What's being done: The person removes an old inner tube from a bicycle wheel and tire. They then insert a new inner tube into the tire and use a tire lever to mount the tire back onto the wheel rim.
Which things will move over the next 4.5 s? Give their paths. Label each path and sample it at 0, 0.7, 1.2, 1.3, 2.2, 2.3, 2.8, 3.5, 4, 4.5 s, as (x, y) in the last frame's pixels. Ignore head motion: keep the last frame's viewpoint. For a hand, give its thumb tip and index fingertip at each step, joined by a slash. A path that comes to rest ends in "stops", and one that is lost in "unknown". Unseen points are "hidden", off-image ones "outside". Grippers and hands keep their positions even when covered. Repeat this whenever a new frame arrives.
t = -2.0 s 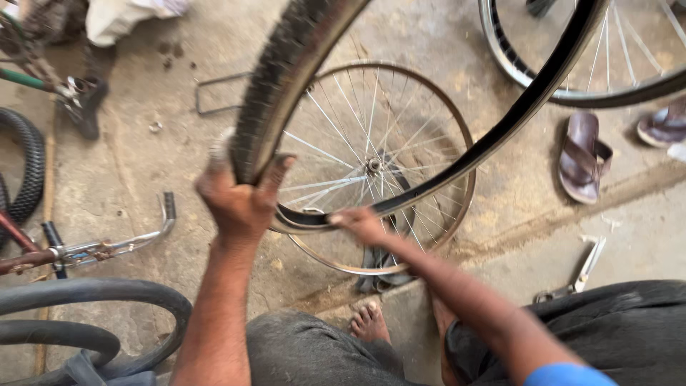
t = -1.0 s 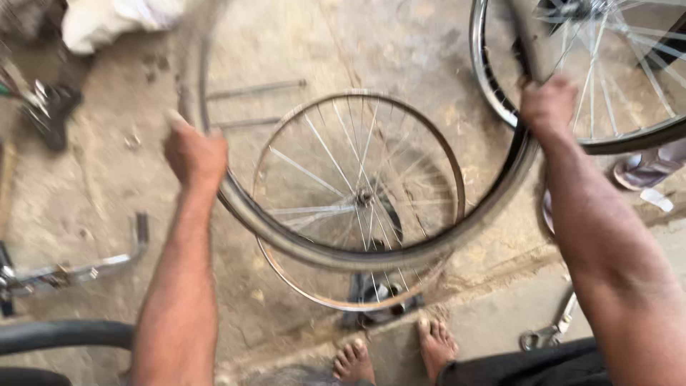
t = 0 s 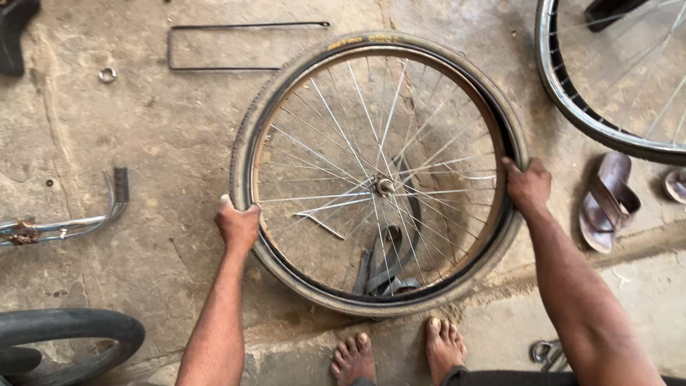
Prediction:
worn bicycle tire with yellow lettering: (379, 174) (380, 169) (379, 177) (380, 179) (381, 193) (380, 193) (340, 179) (350, 190) (355, 188) (354, 194)
rusty spoked wheel rim: (384, 187) (384, 187) (384, 187) (384, 187) (388, 205) (386, 202) (356, 187) (343, 195) (349, 193) (343, 196)
left hand: (255, 205)/(239, 201) (254, 203)/(241, 199) (262, 223)/(239, 213) (263, 226)/(254, 222) (281, 254)/(264, 253) (290, 269)/(280, 273) (252, 253)/(231, 251) (260, 259)/(236, 263) (280, 278)/(268, 289) (269, 275)/(264, 266)
right hand: (503, 158)/(525, 169) (508, 160)/(527, 172) (497, 183)/(524, 187) (499, 188)/(528, 189) (502, 207)/(513, 201) (498, 206)/(509, 201) (474, 209)/(475, 204) (368, 286)/(355, 274) (297, 286)/(308, 287) (281, 302)/(285, 300)

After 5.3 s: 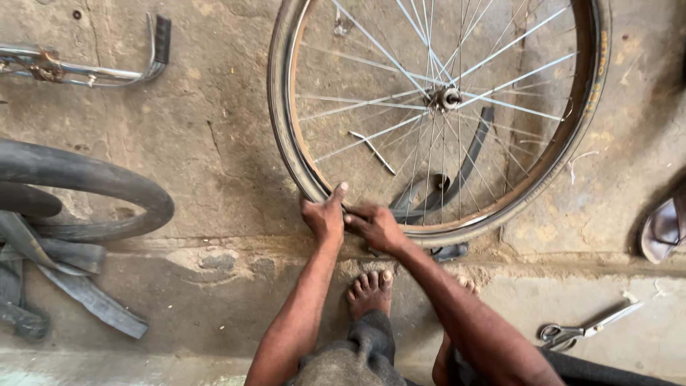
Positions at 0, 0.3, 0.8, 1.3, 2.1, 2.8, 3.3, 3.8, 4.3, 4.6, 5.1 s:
worn bicycle tire with yellow lettering: (439, 107) (437, 105) (436, 109) (438, 104) (449, 109) (445, 164) (492, 209) stops
rusty spoked wheel rim: (447, 99) (446, 93) (458, 93) (456, 97) (462, 87) (446, 140) (511, 198) stops
dark grey inner tube: (30, 200) (30, 200) (30, 200) (30, 200) outside outside outside hidden hidden (676, 260) (651, 148)
dark grey inner tube: (87, 191) (87, 191) (87, 191) (87, 191) outside outside outside hidden hidden (564, 196) (534, 151)
left hand: (344, 184)/(314, 181) (325, 171)/(308, 183) (325, 174)/(318, 161) (319, 165)/(313, 164) outside/(2, 155) outside unknown
right hand: (347, 218)/(346, 207) (333, 213)/(335, 185) (332, 211)/(337, 183) (333, 213)/(341, 187) (378, 207)/(383, 185) (379, 238)/(383, 216) (392, 266)/(396, 230) unknown

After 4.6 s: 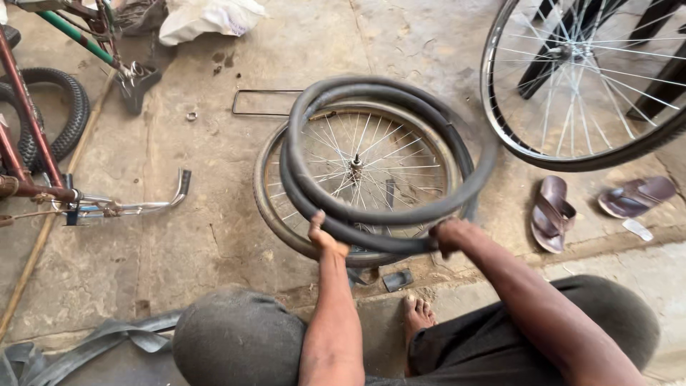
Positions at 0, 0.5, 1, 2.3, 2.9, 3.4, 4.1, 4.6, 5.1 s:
dark grey inner tube: (392, 150) (393, 144) (394, 145) (380, 43) (159, 127) (168, 121) (363, 96) (396, 112) (386, 84)
dark grey inner tube: (378, 169) (371, 170) (370, 164) (396, 163) (395, 165) (463, 92) (613, 93) (553, 110) (553, 110)
left hand: (319, 213)/(327, 202) (309, 222)/(319, 227) (310, 216)/(320, 227) (271, 176)/(281, 173) (78, 87)/(76, 90) (31, 173)/(63, 161) (365, 155)/(329, 83) (433, 137)/(410, 97) (363, 162)/(343, 128)
right hand: (440, 254)/(428, 237) (391, 232)/(387, 206) (391, 237)/(391, 216) (449, 69)/(456, 55) (379, 269)/(369, 231) (535, 102)/(548, 88) outside (517, 64)/(459, 77) (364, 65)/(373, 37)

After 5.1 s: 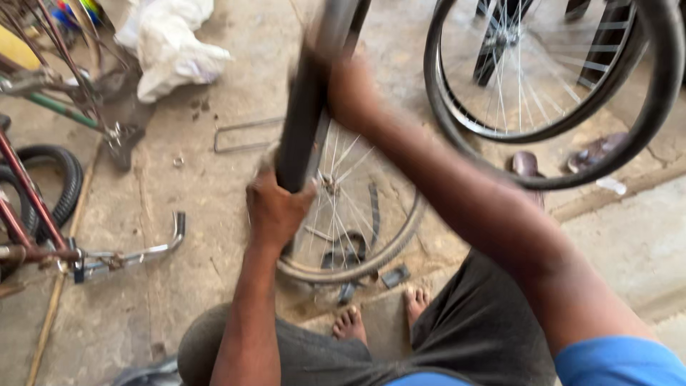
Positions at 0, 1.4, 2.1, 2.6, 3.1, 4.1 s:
dark grey inner tube: (319, 107) (309, 109) (339, 105) (336, 112) (325, 133) (336, 145)
left hand: (310, 177)/(287, 151) (286, 175)/(266, 169) (264, 177)/(252, 171) (267, 180)/(257, 180) (279, 178)/(267, 188) (297, 180)/(279, 189)
right hand: (296, 95)/(300, 70) (257, 20)/(240, 40) (267, 155)/(255, 143) (274, 197)/(275, 190) (289, 184)/(288, 187) (299, 193)/(296, 189)

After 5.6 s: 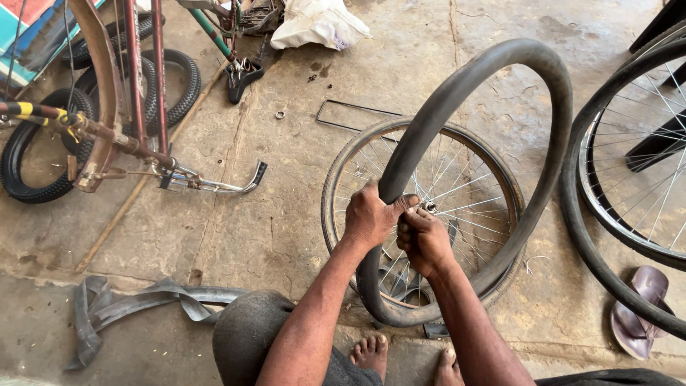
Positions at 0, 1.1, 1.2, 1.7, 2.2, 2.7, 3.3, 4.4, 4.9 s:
worn bicycle tire with yellow lettering: (423, 217) (400, 202) (410, 207) (420, 218) (419, 215) (428, 205) (416, 209) (423, 216) (423, 209)
rusty spoked wheel rim: (426, 209) (401, 197) (409, 202) (411, 217) (408, 209) (416, 200) (407, 207) (413, 215) (407, 207)
dark grey inner tube: (464, 182) (416, 211) (428, 215) (432, 228) (428, 219) (452, 201) (413, 198) (413, 200) (414, 212)
left hand: (417, 200)/(386, 197) (337, 241)/(322, 243) (342, 243)/(330, 249) (333, 252)/(329, 265) (338, 258)/(334, 271) (358, 261)/(355, 265) (354, 264)/(344, 265) (351, 269)/(341, 263) (343, 242)/(325, 247)
right hand: (412, 207)/(410, 216) (513, 289)/(516, 290) (522, 297)/(526, 299) (515, 296)/(515, 294) (546, 277)/(546, 279) (502, 172)/(508, 170) (450, 232)/(441, 223) (448, 224)/(448, 223) (478, 209)/(478, 204)

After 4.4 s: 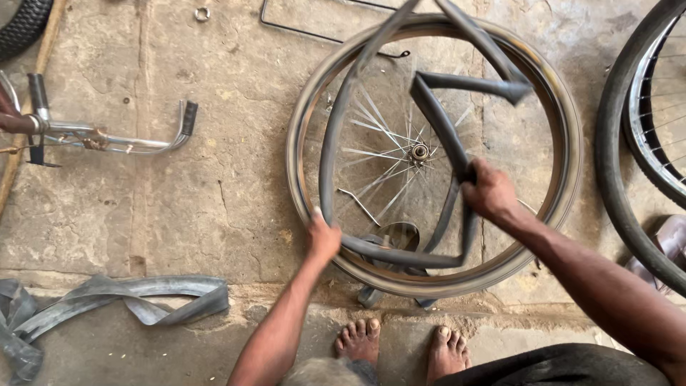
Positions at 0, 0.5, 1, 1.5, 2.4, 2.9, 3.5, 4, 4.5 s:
worn bicycle tire with yellow lettering: (434, 155) (436, 149) (430, 153) (417, 160) (390, 226) (401, 232) (437, 187) (420, 208) (404, 211)
rusty spoked wheel rim: (420, 152) (414, 145) (419, 152) (411, 156) (394, 221) (405, 216) (442, 175) (436, 189) (424, 185)
dark grey inner tube: (423, 134) (424, 157) (396, 142) (381, 161) (376, 230) (409, 246) (424, 200) (414, 222) (396, 218)
left hand: (337, 223)/(324, 212) (325, 192)/(302, 195) (278, 160)/(263, 154) (346, 269)/(346, 249) (376, 292)/(384, 266) (390, 349)/(411, 295) (379, 326)/(399, 290) (369, 312)/(380, 296) (357, 322)/(362, 305)
right hand: (470, 182)/(469, 179) (518, 163)/(520, 155) (497, 226)/(491, 206) (460, 243)/(454, 232) (401, 274)/(399, 265) (416, 297)/(412, 284) (423, 308)/(415, 298) (406, 305)/(403, 298) (407, 299)/(404, 290)

